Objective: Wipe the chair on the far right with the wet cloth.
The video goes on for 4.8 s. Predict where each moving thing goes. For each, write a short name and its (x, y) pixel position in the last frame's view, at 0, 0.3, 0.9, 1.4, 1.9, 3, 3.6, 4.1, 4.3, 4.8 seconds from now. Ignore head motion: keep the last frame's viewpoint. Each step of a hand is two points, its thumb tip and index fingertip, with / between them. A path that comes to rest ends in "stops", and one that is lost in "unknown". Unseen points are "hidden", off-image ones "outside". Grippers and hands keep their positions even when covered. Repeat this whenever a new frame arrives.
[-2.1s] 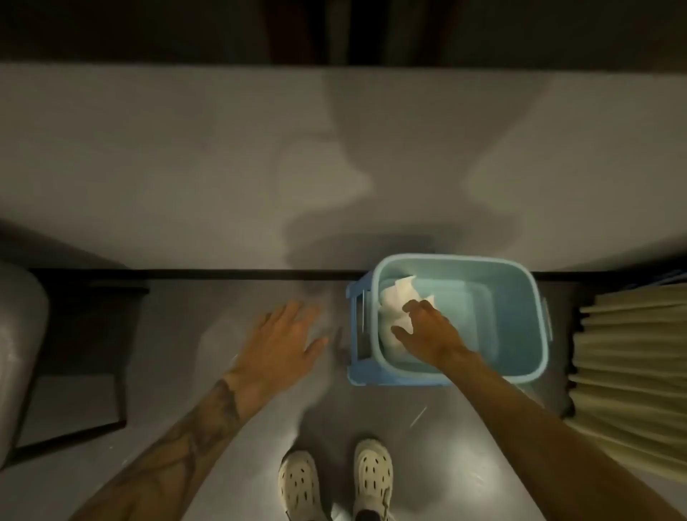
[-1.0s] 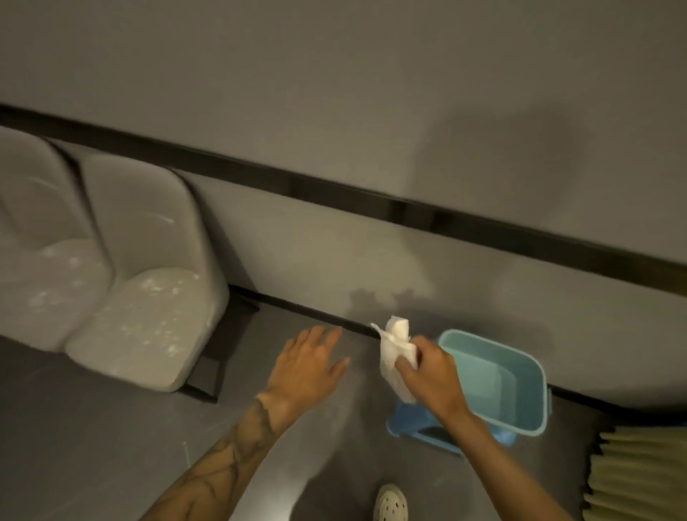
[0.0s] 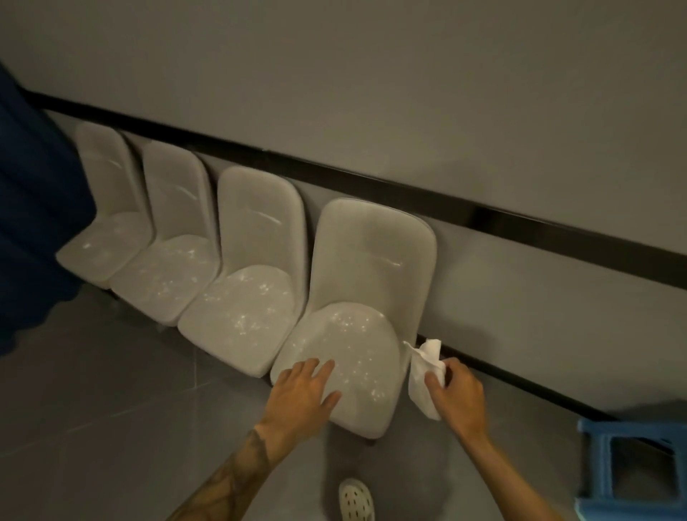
white cloth: (425, 377) (395, 344) (376, 354) (376, 357) (385, 348) (381, 340) (381, 335) (362, 320) (353, 322) (348, 314)
left hand: (339, 385)/(331, 352) (310, 341)/(309, 317) (296, 338)/(305, 322) (313, 329)/(318, 323) (313, 322)/(317, 319) (308, 324)/(312, 320) stops
right hand: (428, 376)/(434, 377) (393, 348)/(398, 348) (373, 362)/(374, 364) (367, 352)/(377, 356) (374, 338)/(380, 342) (371, 329)/(378, 333) (371, 326)/(380, 327) (349, 313)/(357, 314) (342, 316)/(350, 316) (335, 308)/(343, 308)

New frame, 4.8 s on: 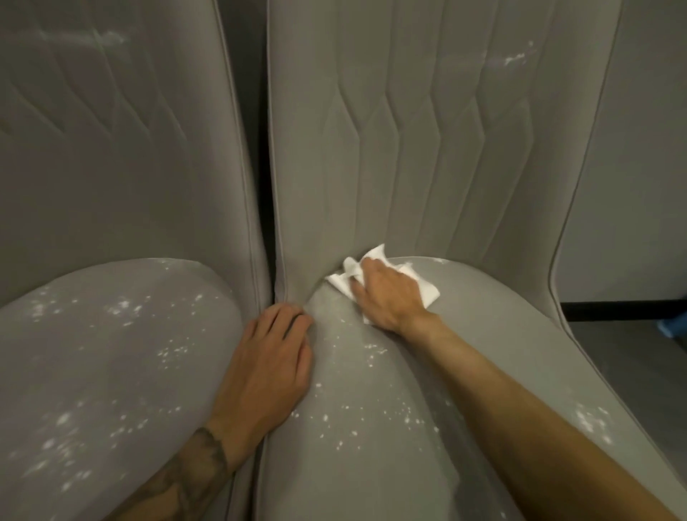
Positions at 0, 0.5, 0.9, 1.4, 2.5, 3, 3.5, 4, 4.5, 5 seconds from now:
white cloth: (380, 281) (354, 309) (356, 303) (349, 309) (347, 327) (378, 341) (425, 342) (467, 337) (471, 349) (362, 361)
left hand: (300, 340)/(305, 327) (286, 352)/(289, 339) (281, 357)/(286, 338) (281, 358)/(287, 340) (272, 361)/(286, 336) (281, 359)/(286, 340) (288, 376)/(285, 350) (285, 377)/(285, 353) (286, 376)/(287, 353) (259, 383)/(269, 354)
right hand: (350, 276)/(361, 273) (330, 315)/(336, 306) (335, 306)/(340, 296) (318, 321)/(321, 310) (313, 339)/(315, 324) (348, 351)/(349, 338) (394, 344)/(396, 329) (440, 332)/(447, 320) (435, 343)/(439, 332) (330, 376)/(333, 355)

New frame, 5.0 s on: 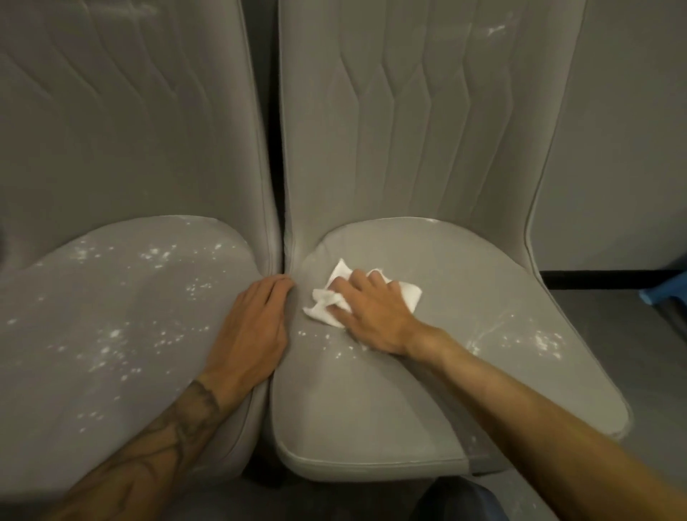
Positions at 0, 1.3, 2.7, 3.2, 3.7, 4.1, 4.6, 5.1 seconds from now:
white cloth: (360, 297) (336, 325) (408, 341) (453, 309) (488, 301) (500, 309) (506, 332) (538, 323)
left hand: (274, 310)/(281, 291) (278, 332)/(280, 308) (278, 312)/(278, 310) (292, 318)/(282, 311) (315, 328)/(305, 304) stops
right hand: (332, 306)/(335, 293) (301, 334)/(301, 322) (380, 348)/(378, 335) (423, 304)/(429, 296) (456, 294)/(465, 285) (467, 305)/(473, 297) (478, 336)/(478, 328) (503, 315)/(503, 310)

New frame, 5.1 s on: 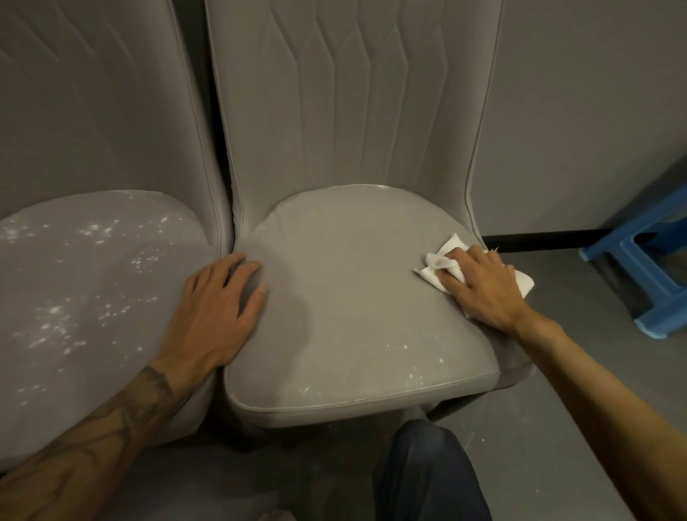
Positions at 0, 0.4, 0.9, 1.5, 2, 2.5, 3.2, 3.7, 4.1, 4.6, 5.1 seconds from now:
white cloth: (471, 273) (461, 288) (437, 318) (446, 324) (365, 354) (304, 366) (280, 373) (275, 378) (306, 383) (392, 378) (438, 300)
left hand: (260, 289)/(254, 269) (260, 288)/(253, 268) (261, 289)/(254, 269) (260, 288)/(254, 268) (255, 289)/(252, 269) (233, 301)/(235, 286) (225, 301)/(232, 286) (225, 302)/(232, 285) (227, 302)/(232, 285) (230, 302)/(234, 284) (266, 286)/(258, 278)
right hand: (441, 268)/(443, 264) (428, 286)/(429, 279) (411, 321)/(411, 312) (418, 316)/(421, 315) (338, 364)/(342, 347) (274, 383)/(280, 364) (246, 400)/(250, 377) (237, 402)/(248, 384) (271, 408)/(282, 395) (363, 401)/(362, 385) (411, 293)/(419, 287)

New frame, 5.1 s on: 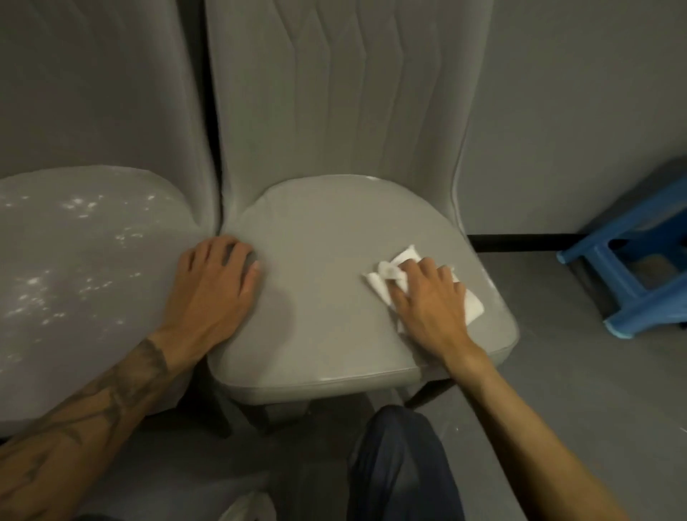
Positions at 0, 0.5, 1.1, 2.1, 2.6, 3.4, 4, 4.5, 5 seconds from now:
white cloth: (419, 288) (480, 277) (482, 272) (455, 245) (423, 201) (389, 189) (389, 183) (386, 185) (334, 178)
left hand: (250, 268)/(243, 260) (245, 268)/(242, 258) (247, 270)/(242, 258) (250, 271)/(244, 262) (235, 242)/(231, 239) (234, 244)/(232, 238) stops
right hand: (392, 280)/(401, 276) (479, 271)/(486, 275) (480, 267)/(485, 268) (429, 237)/(441, 237) (395, 186)/(404, 187) (359, 176)/(363, 184) (363, 178)/(367, 183) (359, 178)/(364, 183) (311, 180)/(314, 180)

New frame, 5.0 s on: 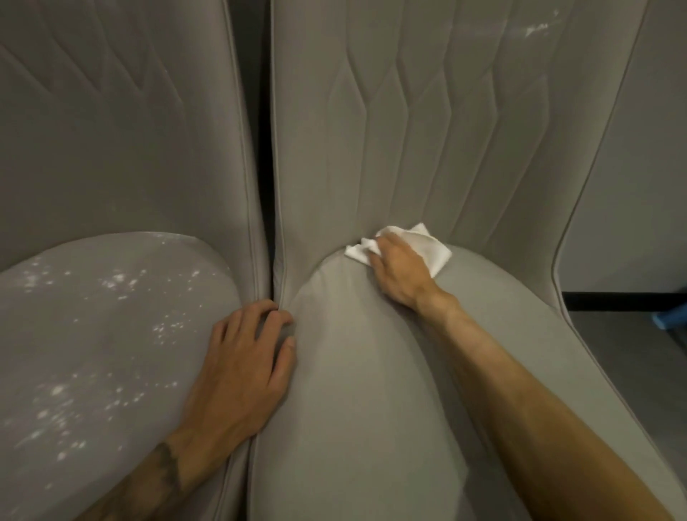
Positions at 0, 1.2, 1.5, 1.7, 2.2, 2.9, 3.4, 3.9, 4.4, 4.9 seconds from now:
white cloth: (404, 248) (355, 271) (354, 278) (337, 299) (343, 296) (352, 282) (346, 224) outside outside outside
left hand: (285, 343)/(286, 328) (281, 341)/(285, 329) (276, 339)/(277, 327) (267, 348)/(274, 328) (269, 347)/(270, 333) (276, 339)/(275, 326) (301, 237)/(296, 217) (362, 1)/outside outside outside
right hand: (376, 251)/(378, 248) (325, 281)/(317, 271) (324, 292)/(315, 279) (303, 323)/(293, 308) (314, 311)/(304, 290) (317, 288)/(313, 272) (366, 220)/(358, 216) outside outside outside

